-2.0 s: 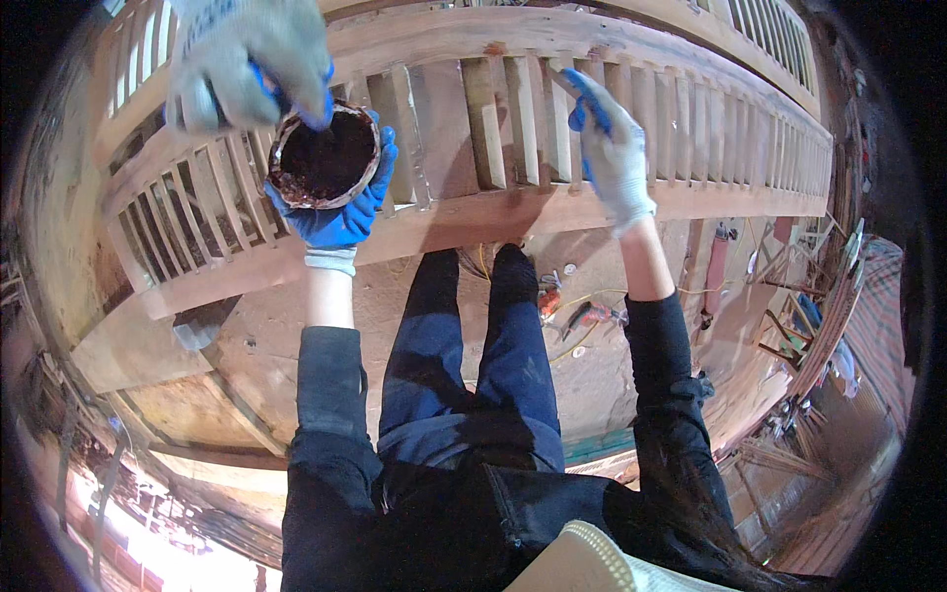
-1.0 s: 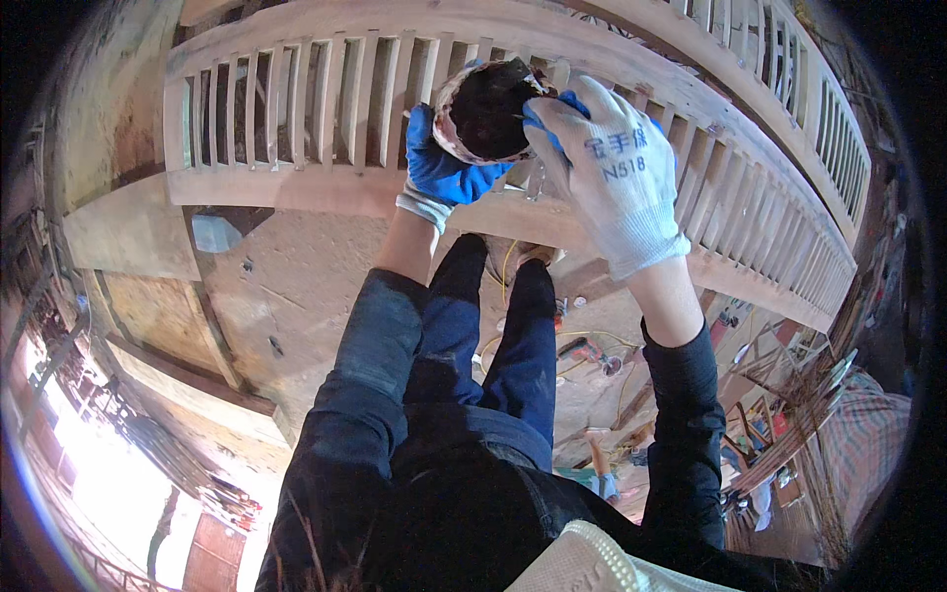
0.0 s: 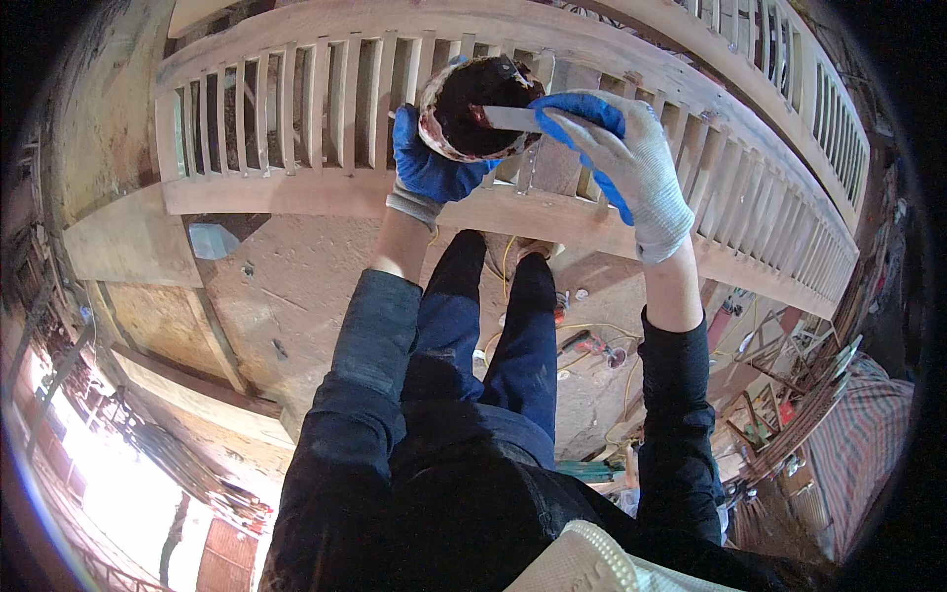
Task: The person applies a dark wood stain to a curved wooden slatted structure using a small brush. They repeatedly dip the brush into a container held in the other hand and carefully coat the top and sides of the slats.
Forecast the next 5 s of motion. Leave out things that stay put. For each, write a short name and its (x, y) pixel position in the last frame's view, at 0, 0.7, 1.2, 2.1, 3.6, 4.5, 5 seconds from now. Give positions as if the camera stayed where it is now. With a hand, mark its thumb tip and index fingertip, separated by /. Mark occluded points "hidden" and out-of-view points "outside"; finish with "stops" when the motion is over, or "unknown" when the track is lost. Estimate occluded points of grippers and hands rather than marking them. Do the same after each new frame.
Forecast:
round container of dark brown paste: (481, 108) (441, 115) (424, 114) (422, 112) (433, 110) (346, 121) (349, 117)
small flat metal putty blade: (513, 118) (668, 141) (679, 110) (691, 114) (659, 107) (592, 79) (586, 86)
left hand: (397, 102)/(464, 73) (376, 106)/(457, 76) (358, 105)/(450, 79) (357, 109)/(447, 78) (367, 100)/(425, 74) (301, 117)/(365, 76) (306, 113)/(369, 74)
right hand: (544, 135)/(538, 109) (688, 178)/(675, 151) (687, 160)/(685, 123) (702, 158)/(695, 116) (671, 157)/(669, 113) (615, 136)/(600, 86) (600, 140)/(591, 92)

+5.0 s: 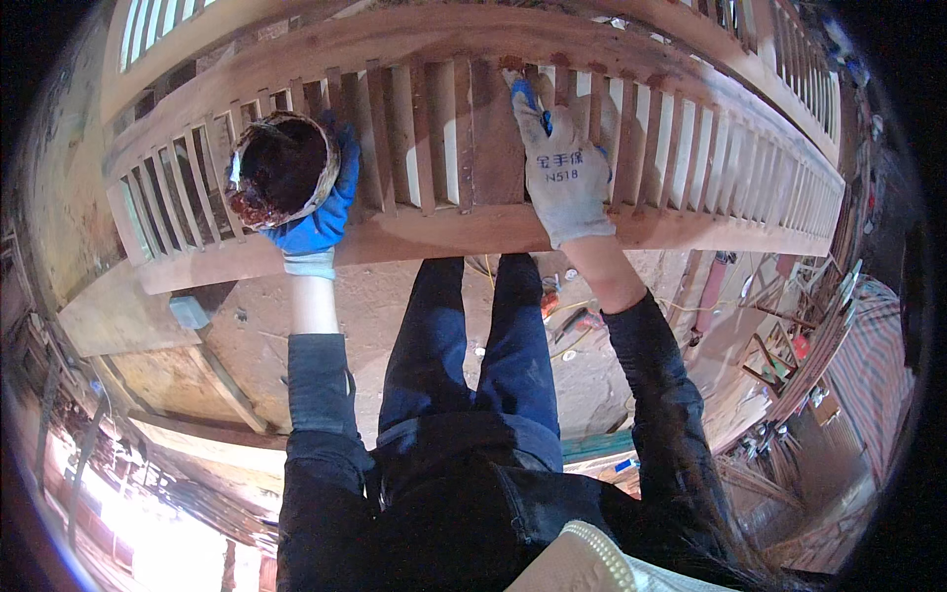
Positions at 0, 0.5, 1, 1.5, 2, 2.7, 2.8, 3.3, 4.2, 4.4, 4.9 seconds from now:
round container of dark brown paste: (281, 172) (278, 171) (282, 167) (282, 169) (286, 163) (291, 157) (289, 156) (300, 154) (324, 149) stops
small flat metal putty blade: (513, 78) (529, 68) (522, 79) (508, 62) (483, 70) (518, 55) (499, 50) (486, 74) (359, 134) (325, 155) (412, 135)
left hand: (240, 179)/(289, 125) (242, 179)/(296, 124) (239, 178)/(286, 125) (242, 177)/(272, 130) stops
right hand: (541, 133)/(520, 84) (551, 128)/(536, 74) (548, 142)/(526, 88) (536, 127)/(511, 77) (517, 127)/(491, 79) (532, 69)/(536, 57) (518, 92)/(513, 59) (526, 117)/(502, 73) (334, 165)/(333, 144) (347, 154)/(339, 127) (466, 136)/(448, 129)

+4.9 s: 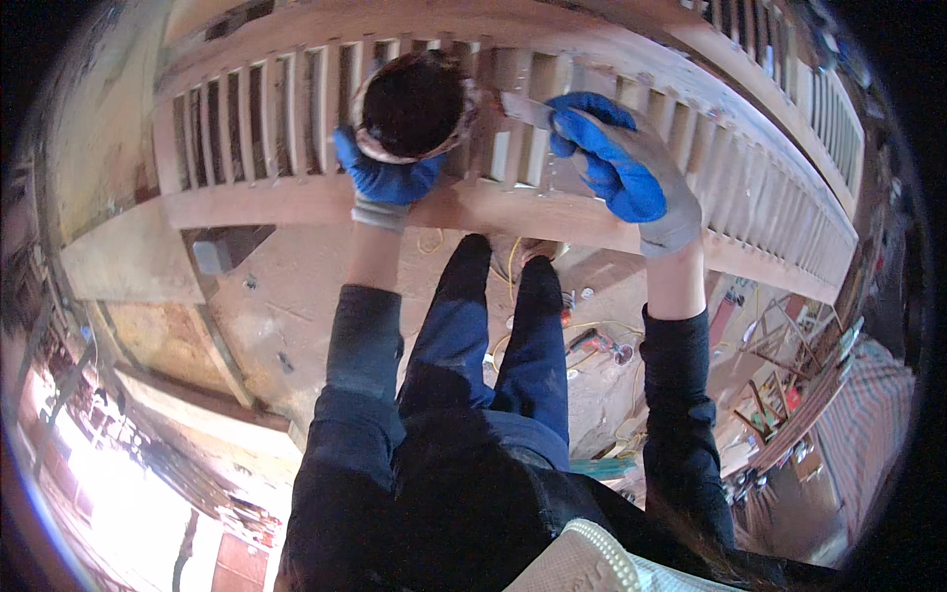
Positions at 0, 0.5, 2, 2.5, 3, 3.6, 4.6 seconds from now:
round container of dark brown paste: (414, 108) (384, 113) hidden hidden hidden hidden (383, 116)
small flat metal putty blade: (525, 110) (608, 76) (573, 80) (589, 65) (613, 86) (599, 88) (587, 56)
left hand: (325, 126)/(398, 78) (302, 144)/(371, 88) unknown
right hand: (579, 122)/(555, 114) (627, 126)/(619, 83) (604, 128)/(586, 90) (614, 119)/(594, 73) (625, 131)/(612, 85) (617, 136)/(605, 91) (606, 109)/(593, 66)

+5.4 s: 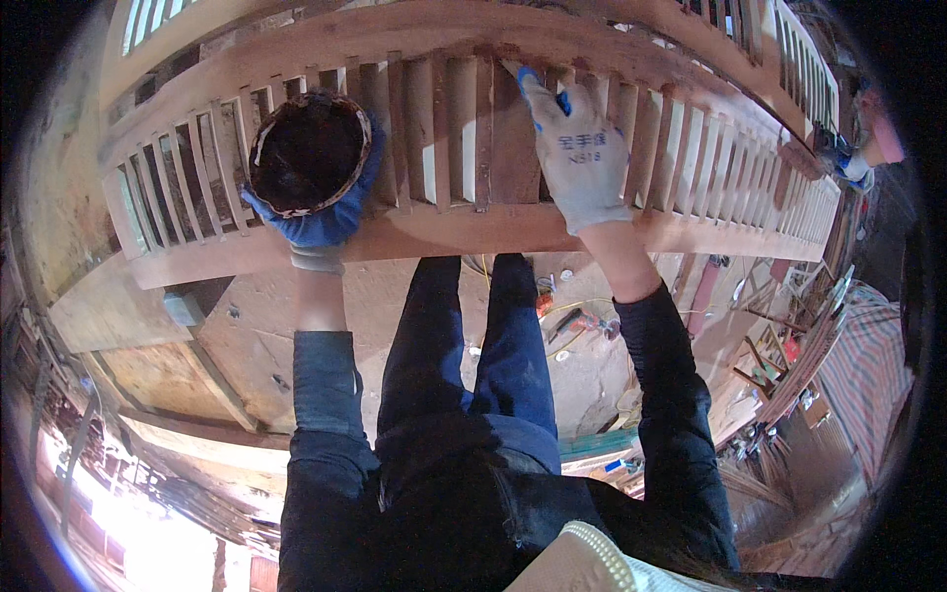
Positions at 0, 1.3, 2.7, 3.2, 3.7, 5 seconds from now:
round container of dark brown paste: hidden (311, 149) (492, 351) stops
small flat metal putty blade: (513, 68) (562, 221) (543, 183) (512, 202) (524, 208) (561, 209)
right hand: (548, 115)/(527, 70) (576, 243)/(559, 218) (585, 181)/(544, 191) (572, 191)/(526, 208) (579, 192)/(525, 202) (602, 214)/(570, 211)

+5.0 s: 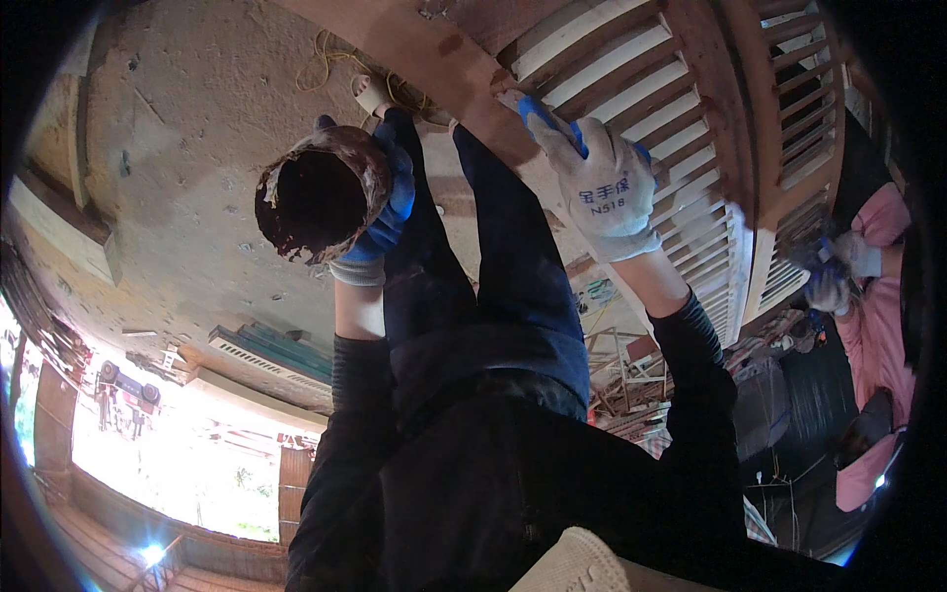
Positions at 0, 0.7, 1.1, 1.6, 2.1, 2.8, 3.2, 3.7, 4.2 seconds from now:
round container of dark brown paste: (320, 197) (312, 189) (251, 145) outside outside hidden hidden hidden hidden
small flat metal putty blade: (512, 101) (529, 109) (527, 132) (496, 78) (480, 63) (489, 61) (472, 60) (483, 51) (462, 49)
left hand: (335, 161)/(358, 121) (308, 154)/(325, 108) (244, 113)/(279, 62) unknown
right hand: (547, 144)/(523, 104) (587, 157)/(553, 107) (553, 157)/(533, 143) (482, 139)/(511, 99) (443, 124)/(463, 94) (444, 123)/(481, 77) (446, 125)/(473, 75) (446, 119)/(472, 69) (449, 121)/(469, 68)

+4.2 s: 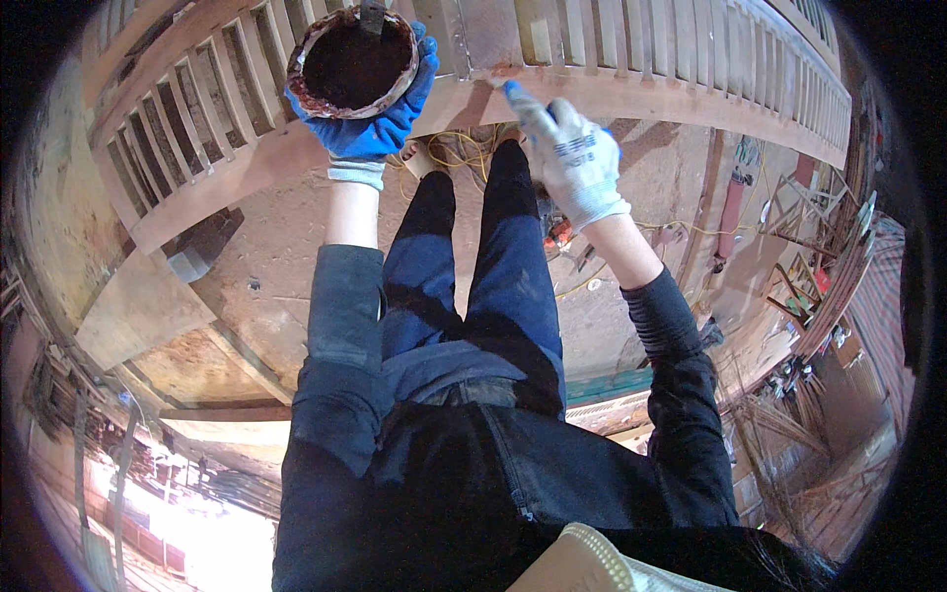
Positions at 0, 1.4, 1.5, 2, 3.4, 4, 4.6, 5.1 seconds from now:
small flat metal putty blade: (497, 83) (519, 83) (515, 94) (488, 89) (499, 83) (506, 85) (400, 59) (406, 76)
right hand: (539, 129)/(515, 89) (559, 137)/(534, 96) (559, 140)/(534, 98) (525, 132)/(498, 105) (539, 130)/(508, 92) (551, 131)/(525, 93) (465, 82)/(448, 52) (416, 66)/(413, 50)

